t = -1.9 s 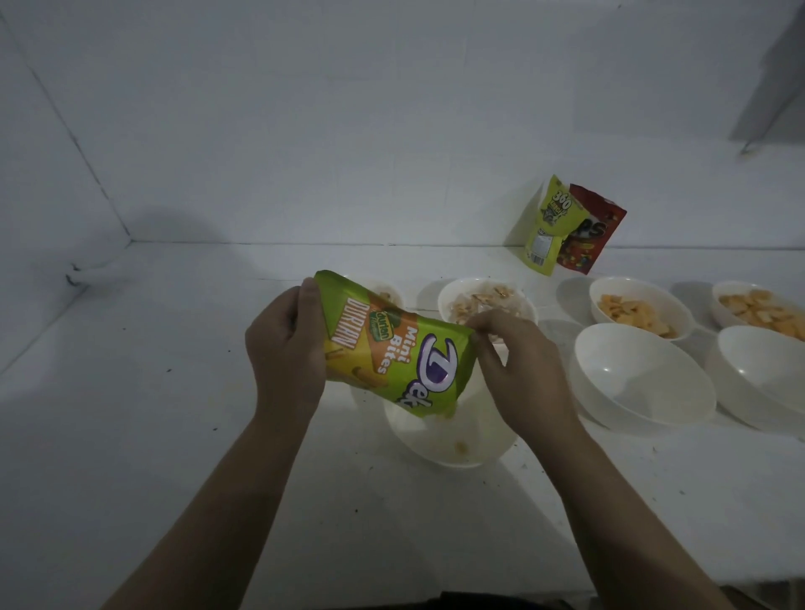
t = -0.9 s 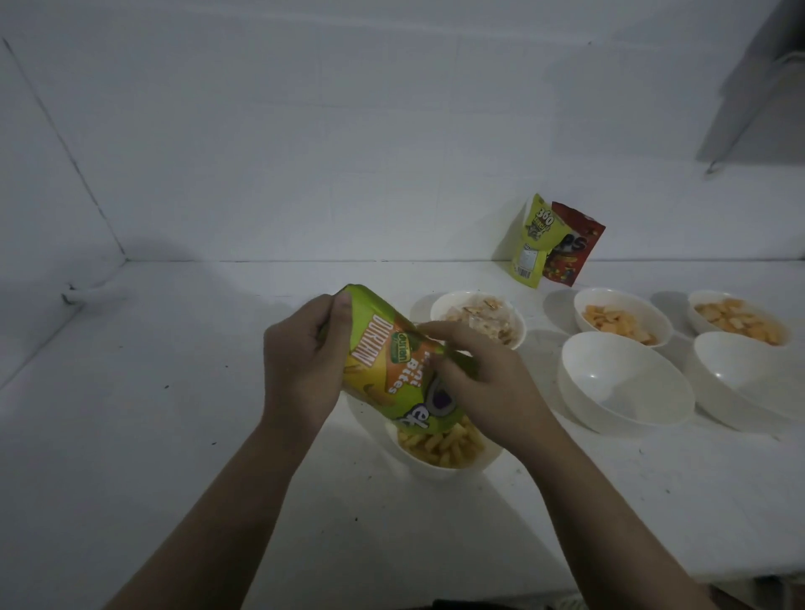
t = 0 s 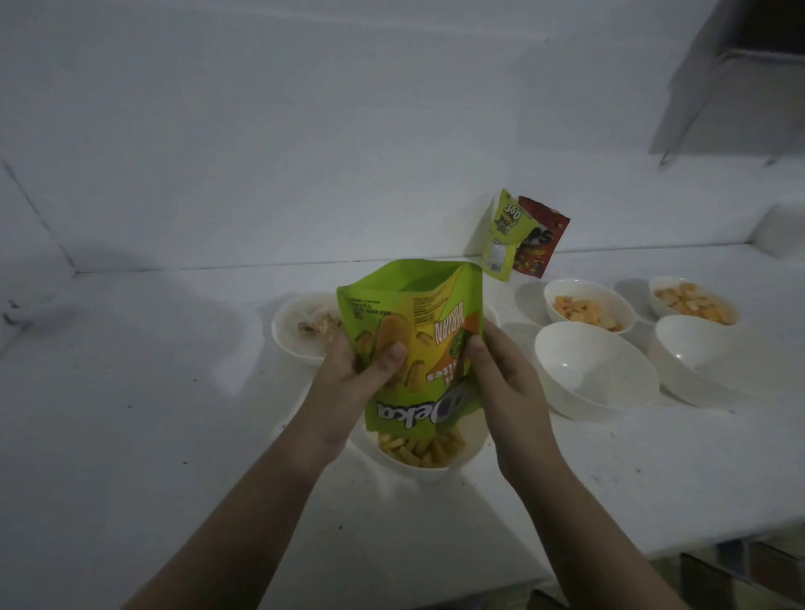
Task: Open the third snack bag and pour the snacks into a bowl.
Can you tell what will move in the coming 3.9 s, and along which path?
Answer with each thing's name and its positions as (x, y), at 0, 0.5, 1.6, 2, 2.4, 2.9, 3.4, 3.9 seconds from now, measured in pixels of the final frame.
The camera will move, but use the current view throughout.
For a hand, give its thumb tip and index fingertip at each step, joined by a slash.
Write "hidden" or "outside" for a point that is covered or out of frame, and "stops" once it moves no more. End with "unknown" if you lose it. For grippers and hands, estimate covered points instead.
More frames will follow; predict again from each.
green Deka Mini Bites snack bag: (415, 347) (424, 343) (467, 336) (474, 326) (460, 333) (470, 330) outside outside
left hand: (412, 344)/(398, 311) (413, 333)/(406, 305) (429, 344)/(431, 321) (419, 343)/(425, 321) (407, 299)/(418, 288) (417, 307)/(432, 294) (715, 363)/(722, 344) outside
right hand: (473, 336)/(458, 315) (481, 335)/(454, 319) (511, 308)/(500, 303) (518, 300)/(509, 291) (483, 348)/(478, 334) (509, 389)/(511, 383) outside outside

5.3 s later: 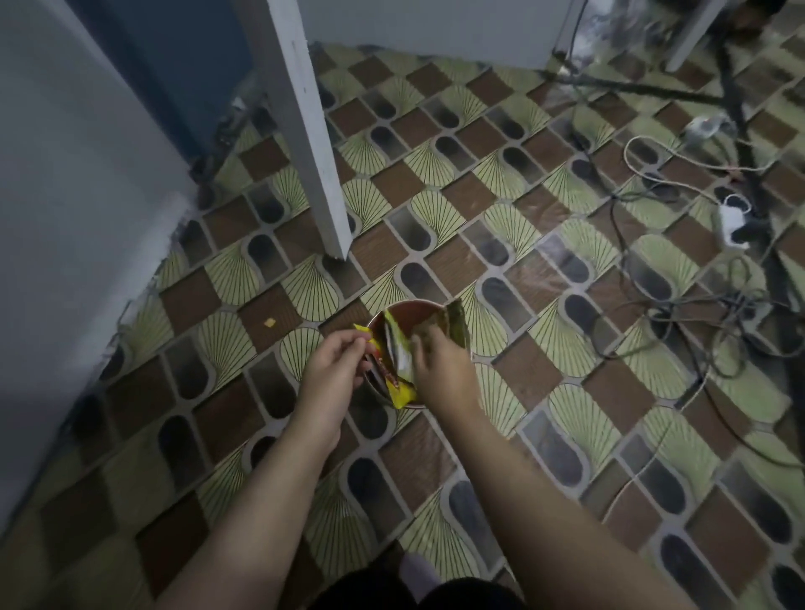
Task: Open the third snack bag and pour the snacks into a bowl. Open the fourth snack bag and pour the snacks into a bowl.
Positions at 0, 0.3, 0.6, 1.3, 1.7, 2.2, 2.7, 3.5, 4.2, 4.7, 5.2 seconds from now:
green Deka Mini Bites snack bag: (401, 352) (391, 369) (391, 369) hidden hidden hidden hidden hidden hidden hidden hidden
left hand: (359, 344)/(372, 337) (311, 183)/(351, 175) unknown
right hand: (416, 335)/(416, 338) (466, 169)/(443, 227) unknown

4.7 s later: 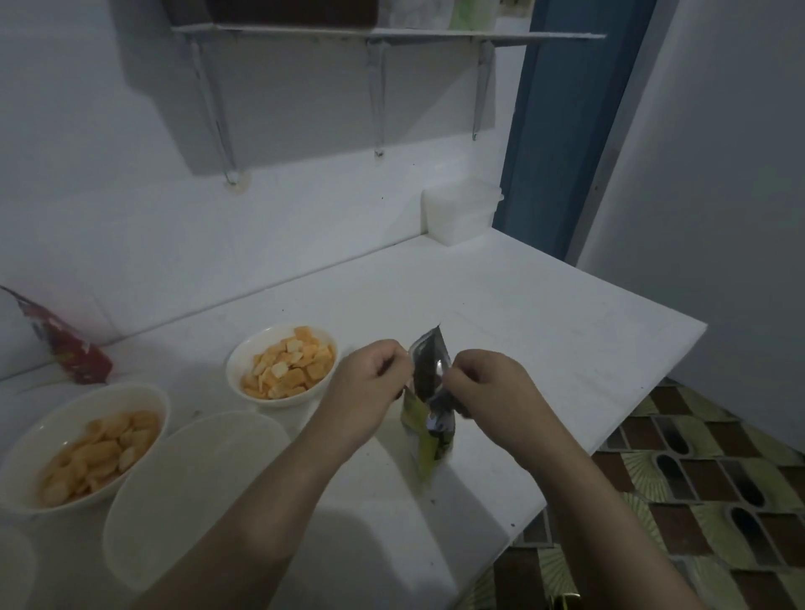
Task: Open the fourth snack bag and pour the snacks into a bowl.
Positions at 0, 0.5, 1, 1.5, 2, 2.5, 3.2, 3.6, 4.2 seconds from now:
yellow-green 360 seed snack bag: (429, 407) (436, 356) (327, 324) outside outside outside outside outside outside
left hand: (407, 361)/(407, 384) (395, 339)/(398, 368) (291, 326)/(325, 318) outside outside outside outside outside outside
right hand: (449, 375)/(465, 400) (472, 334)/(472, 359) (386, 296)/(394, 329) outside outside outside outside outside outside

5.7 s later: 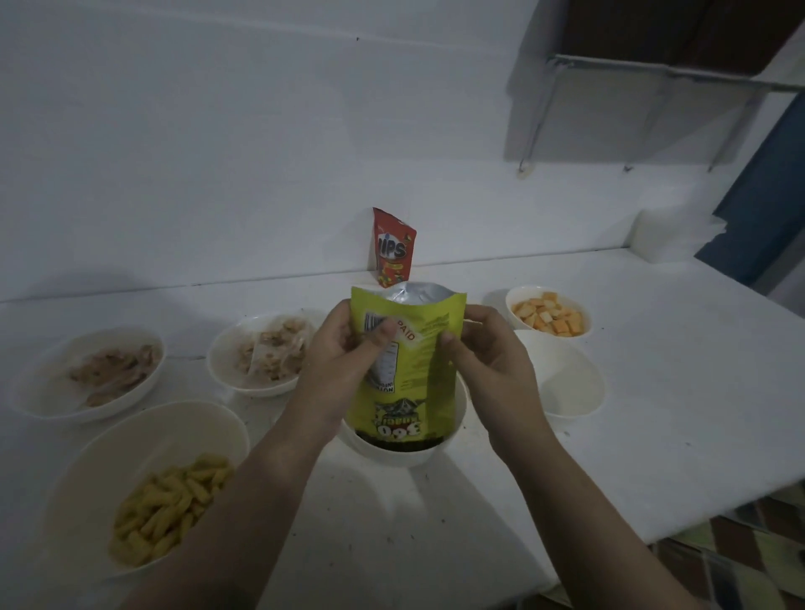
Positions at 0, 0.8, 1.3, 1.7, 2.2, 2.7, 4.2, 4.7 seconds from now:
yellow-green 360 seed snack bag: (405, 365) (428, 326) (430, 326) (394, 313) (591, 327) outside outside outside
left hand: (394, 323)/(391, 305) (409, 344)/(413, 327) (398, 303)/(408, 294) (360, 295)/(374, 284) (555, 316)/(568, 299) outside outside outside
right hand: (444, 332)/(444, 315) (472, 288)/(459, 286) (479, 285)/(459, 286) (421, 372)/(425, 353) (656, 392)/(642, 389) outside outside outside

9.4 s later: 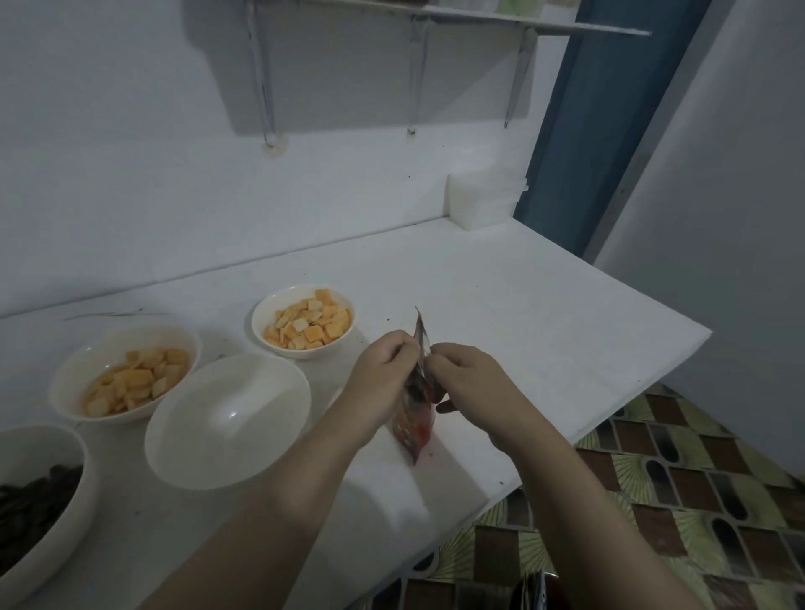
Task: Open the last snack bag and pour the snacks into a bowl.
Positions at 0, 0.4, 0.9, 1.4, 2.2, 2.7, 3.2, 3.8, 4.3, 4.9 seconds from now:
red Nips candy bag: (418, 394) (415, 390) (455, 344) (425, 324) (405, 331) (272, 298) (103, 354) (29, 371) (56, 374) (57, 369)
left hand: (413, 348)/(412, 366) (417, 343)/(413, 365) (417, 319)/(425, 341) (385, 326)/(403, 323) (370, 310)/(397, 315) (241, 284)/(285, 294) (54, 329)/(101, 337) outside/(19, 328) (4, 307)/(52, 322) (1, 298)/(51, 315)
right hand: (432, 363)/(438, 386) (428, 349)/(439, 379) (485, 307)/(486, 333) (464, 297)/(462, 331) (447, 280)/(452, 330) (286, 339)/(303, 347) (190, 346)/(185, 362) (112, 300)/(119, 279) (193, 336)/(180, 341) (203, 338)/(194, 336)

